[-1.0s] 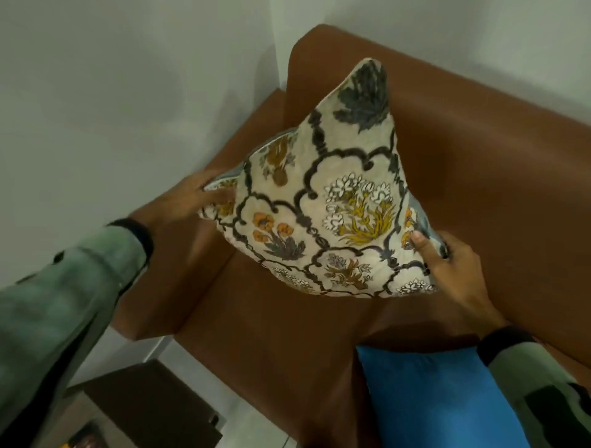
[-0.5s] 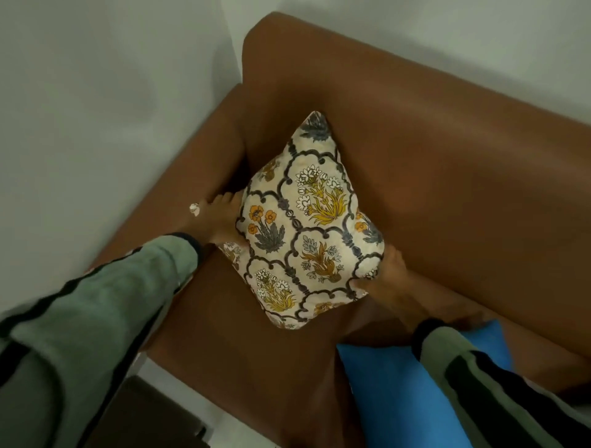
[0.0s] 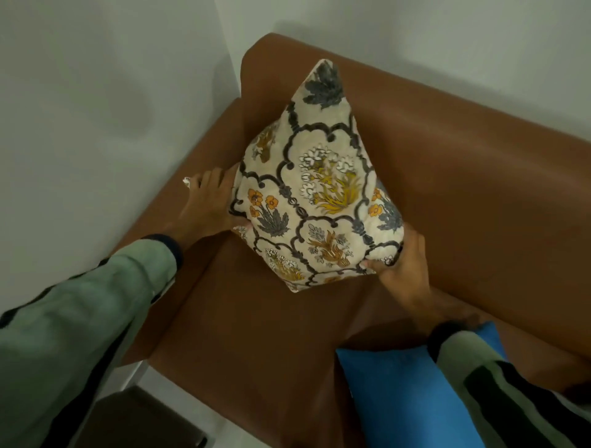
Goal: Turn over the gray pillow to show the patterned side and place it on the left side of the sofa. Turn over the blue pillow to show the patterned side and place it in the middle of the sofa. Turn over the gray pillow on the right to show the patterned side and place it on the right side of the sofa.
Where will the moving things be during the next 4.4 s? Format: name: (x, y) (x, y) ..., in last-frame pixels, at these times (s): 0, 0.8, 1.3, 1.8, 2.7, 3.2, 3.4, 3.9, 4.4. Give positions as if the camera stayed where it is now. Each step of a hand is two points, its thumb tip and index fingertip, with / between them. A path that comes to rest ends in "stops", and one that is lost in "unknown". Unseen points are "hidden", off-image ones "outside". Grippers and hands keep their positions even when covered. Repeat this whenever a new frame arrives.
cream floral pillow with gray back: (309, 189) (259, 183) stops
blue fan-patterned pillow: (411, 397) (411, 397) (407, 408) (498, 332) (451, 283) (454, 290) stops
left hand: (255, 225)/(234, 171) (346, 384)/(356, 333) (360, 412)/(377, 365) (476, 387)/(448, 319) (451, 341)/(459, 300) outside outside/(564, 424) outside outside
right hand: (360, 265)/(395, 225) outside/(511, 385) outside outside (573, 365)/(581, 339) outside outside outside outside

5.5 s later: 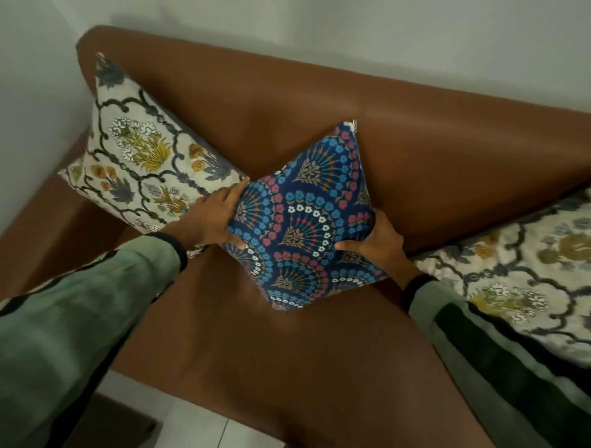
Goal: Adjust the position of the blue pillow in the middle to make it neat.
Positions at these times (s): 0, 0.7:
blue fan-patterned pillow: (305, 222) (317, 228)
left hand: (248, 247)/(247, 179) (258, 237)/(262, 174)
right hand: (331, 245)/(360, 210) (329, 254)/(377, 232)

